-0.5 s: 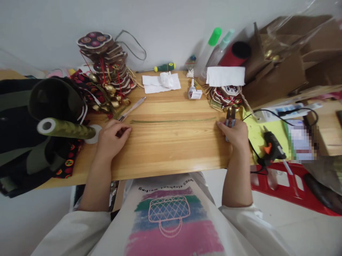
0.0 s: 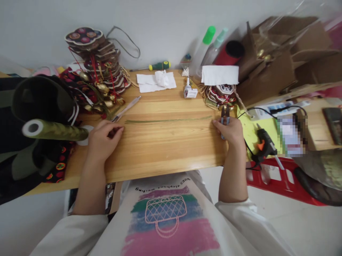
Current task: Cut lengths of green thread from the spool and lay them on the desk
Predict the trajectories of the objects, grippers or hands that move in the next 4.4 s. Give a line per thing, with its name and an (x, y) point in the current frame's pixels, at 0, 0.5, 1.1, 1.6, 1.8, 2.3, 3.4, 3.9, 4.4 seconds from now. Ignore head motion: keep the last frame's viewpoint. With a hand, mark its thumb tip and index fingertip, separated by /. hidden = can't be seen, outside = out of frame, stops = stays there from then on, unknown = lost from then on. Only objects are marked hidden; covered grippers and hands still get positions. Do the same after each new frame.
blue-handled thread snips: (225, 117) (225, 117) (227, 118) (228, 119) (228, 122) (224, 122) (137, 147) (132, 142) (131, 142)
right hand: (213, 121)/(218, 126) (213, 122)/(218, 126) (216, 118)/(220, 126) (226, 112)/(220, 122) (237, 110)/(221, 120) (234, 111)/(215, 118) (127, 136)/(131, 149) (122, 130)/(127, 145) (121, 130)/(127, 144)

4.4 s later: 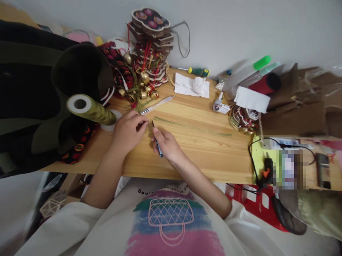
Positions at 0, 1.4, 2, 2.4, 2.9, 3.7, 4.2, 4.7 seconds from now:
blue-handled thread snips: (157, 140) (156, 140) (156, 140) (156, 140) (154, 140) (222, 150) (226, 150) (225, 147)
left hand: (145, 122)/(148, 124) (146, 122)/(148, 123) (145, 122)/(147, 123) (144, 120)/(145, 121) (143, 118)/(143, 120) (160, 141)/(161, 141) (159, 135)/(160, 136) (159, 134)/(160, 135)
right hand: (151, 126)/(151, 141) (150, 129)/(152, 141) (150, 129)/(152, 141) (149, 128)/(152, 142) (147, 128)/(153, 147) (215, 151)/(209, 153) (226, 153)/(226, 145) (225, 149)/(228, 140)

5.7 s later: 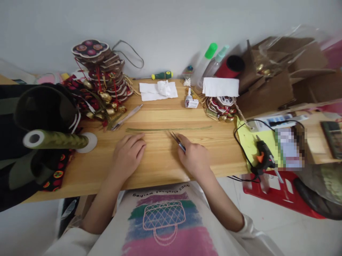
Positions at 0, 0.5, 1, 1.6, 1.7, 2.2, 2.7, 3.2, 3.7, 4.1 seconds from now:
blue-handled thread snips: (179, 143) (173, 144) (164, 142) (161, 142) (160, 142) (173, 146) (186, 143) (195, 140) (205, 139) (208, 138)
left hand: (144, 145)/(145, 146) (148, 146)/(151, 148) (151, 144)/(154, 146) (137, 142)/(140, 144) (136, 142)/(139, 144) (133, 143)/(136, 144) (134, 144)/(136, 144) stops
right hand: (181, 147)/(179, 136) (174, 147)/(172, 136) (165, 146)/(164, 133) (162, 146)/(162, 136) (161, 146)/(161, 135) (174, 150)/(173, 138) (188, 145)/(187, 135) (196, 143)/(197, 133) (204, 142)/(207, 132) (208, 140)/(210, 131)

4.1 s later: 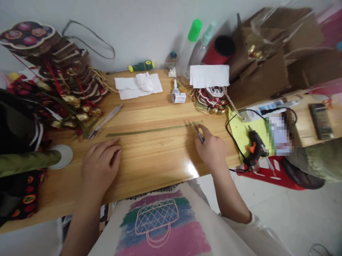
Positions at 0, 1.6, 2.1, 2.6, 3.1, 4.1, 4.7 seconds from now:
blue-handled thread snips: (199, 134) (190, 159) (179, 166) (179, 168) (188, 161) (179, 170) (206, 145)
length of green thread: hidden hidden hidden hidden (168, 168) (161, 175) (157, 152)
right hand: (199, 136)/(202, 125) (188, 165)/(186, 166) (178, 174)/(176, 172) (176, 174)/(175, 176) (174, 169)/(172, 165) (164, 177)/(162, 177) (194, 150)/(194, 148)

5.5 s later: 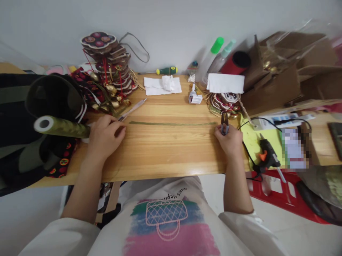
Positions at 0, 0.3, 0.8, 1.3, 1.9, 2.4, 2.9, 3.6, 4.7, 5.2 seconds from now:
blue-handled thread snips: (225, 125) (225, 124) (225, 124) (225, 124) (225, 125) (226, 125) (234, 124) (234, 124) (225, 125) (233, 126)
right hand: (216, 129)/(218, 129) (216, 127)/(218, 128) (216, 127)/(218, 128) (216, 128)/(218, 129) (216, 128)/(217, 128) (216, 127)/(218, 127) (223, 125)/(221, 125) (222, 125)/(220, 126) (213, 124)/(217, 130) (222, 126)/(222, 128)

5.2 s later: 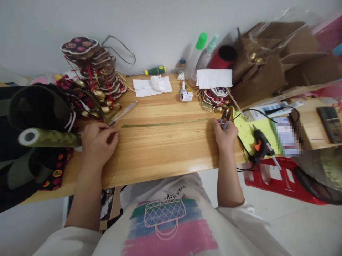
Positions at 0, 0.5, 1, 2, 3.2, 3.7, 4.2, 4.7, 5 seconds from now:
blue-handled thread snips: (226, 120) (226, 120) (228, 119) (130, 149) (128, 146) stops
right hand: (215, 121)/(215, 123) (216, 121)/(216, 124) (218, 119)/(216, 124) (117, 135)/(125, 150) (118, 134)/(124, 146) (117, 134)/(123, 147) (121, 136)/(123, 147) (120, 136)/(123, 147) (118, 134)/(124, 147)

